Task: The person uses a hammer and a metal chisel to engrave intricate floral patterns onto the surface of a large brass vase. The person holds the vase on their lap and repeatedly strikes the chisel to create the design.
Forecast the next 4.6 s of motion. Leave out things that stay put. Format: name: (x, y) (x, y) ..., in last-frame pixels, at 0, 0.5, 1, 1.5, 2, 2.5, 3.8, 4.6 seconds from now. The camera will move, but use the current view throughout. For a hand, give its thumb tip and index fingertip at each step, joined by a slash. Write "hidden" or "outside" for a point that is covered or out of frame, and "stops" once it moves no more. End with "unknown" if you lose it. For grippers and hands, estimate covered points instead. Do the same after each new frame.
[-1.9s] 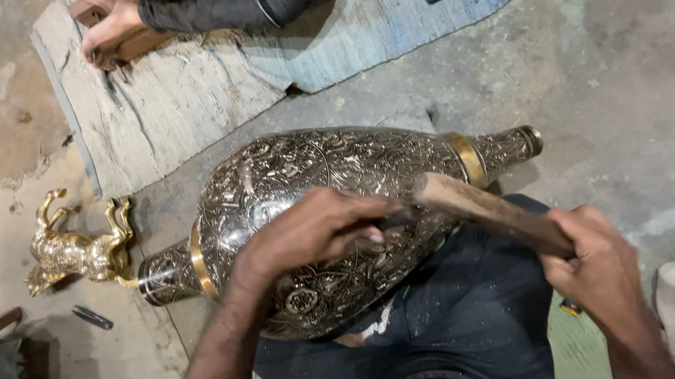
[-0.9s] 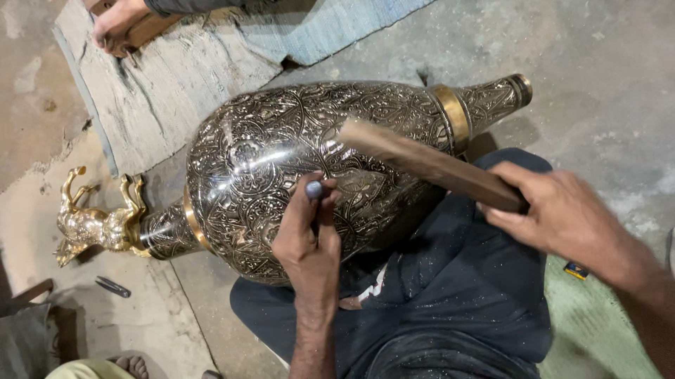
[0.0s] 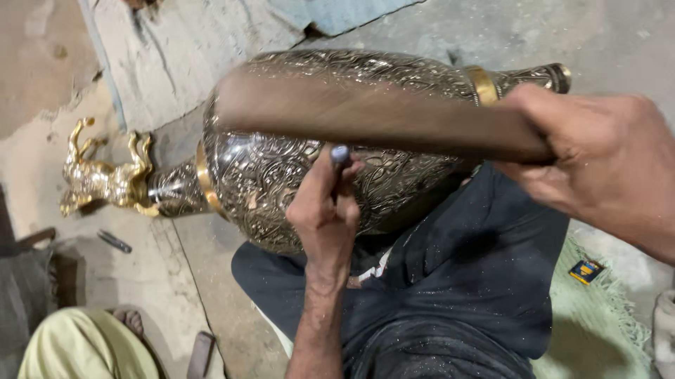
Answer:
wooden mallet stick: (385, 118) (423, 129) (406, 92) (367, 136) (373, 141) (361, 122) (436, 132) (584, 178)
metal chisel: (340, 160) (343, 162) (339, 151) (343, 161) (345, 158) (346, 156) hidden (389, 147)
left hand: (342, 169)/(335, 143) (337, 168)/(343, 148) (333, 175)/(334, 136) (342, 167)/(339, 141) (337, 169)/(342, 143) (332, 169)/(340, 138) (340, 180)/(358, 147) (388, 161)/(399, 123)
right hand: (498, 161)/(499, 129) (542, 150)/(511, 112) (485, 153)/(483, 123) (480, 173)/(480, 127) (489, 170)/(495, 139) (477, 177)/(479, 146) (531, 150)/(521, 120) (508, 225)/(520, 223)

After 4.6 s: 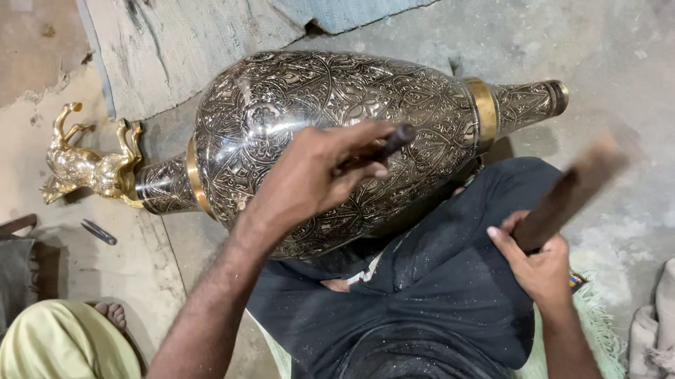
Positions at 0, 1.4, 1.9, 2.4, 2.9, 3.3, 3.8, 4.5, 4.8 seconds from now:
wooden mallet stick: (570, 192) (457, 166) (451, 161) (463, 159) (462, 152) (528, 144) (476, 137) (575, 118) (482, 155)
metal chisel: (380, 148) (397, 157) (403, 162) (406, 165) (403, 158) (404, 159) (408, 160) (410, 167) (412, 169)
left hand: (378, 163)/(391, 125) (380, 166)/(399, 151) (369, 171)/(407, 153) (368, 171)/(408, 153) (381, 169)/(399, 153) (385, 172)/(399, 151) (374, 175)/(404, 154) (380, 167)/(412, 151) (390, 174)/(413, 160)
right hand: (494, 234)/(505, 232) (491, 217)/(497, 195) (491, 208)/(498, 191) (498, 194)/(503, 185) (501, 206)/(503, 179) (498, 189)/(503, 176) (500, 174)/(510, 165) (493, 190)/(504, 189) (497, 193)/(503, 183)

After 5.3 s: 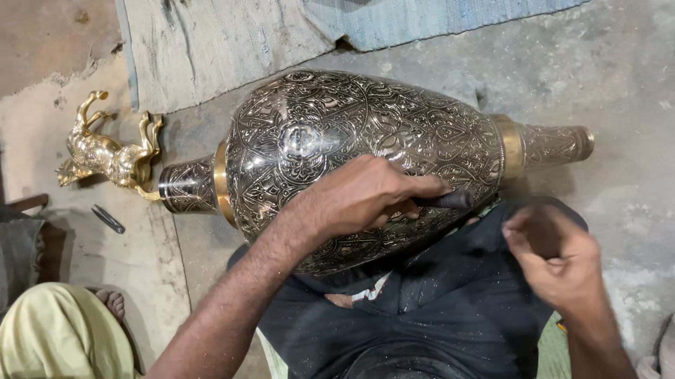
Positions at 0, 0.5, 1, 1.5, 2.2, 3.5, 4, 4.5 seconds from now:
wooden mallet stick: (543, 195) (540, 209) (495, 195) (538, 207) (508, 195) (576, 217) (603, 260) (509, 240)
metal chisel: (440, 200) (440, 204) (433, 196) (434, 192) (437, 199) (439, 209) (439, 213) (433, 217)
left hand: (412, 190)/(439, 184) (412, 199)/(446, 187) (407, 192)/(441, 184) (403, 188)/(434, 181) (407, 195)/(442, 184) (412, 203)/(446, 196) (419, 207)/(450, 198) (420, 215)/(449, 204)
right hand: (514, 233)/(518, 222) (514, 228)/(527, 228) (489, 257)/(497, 236) (502, 249)/(514, 233) (503, 246)/(519, 246) (495, 241)/(515, 238) (490, 245)/(504, 250) (493, 249)/(506, 255)

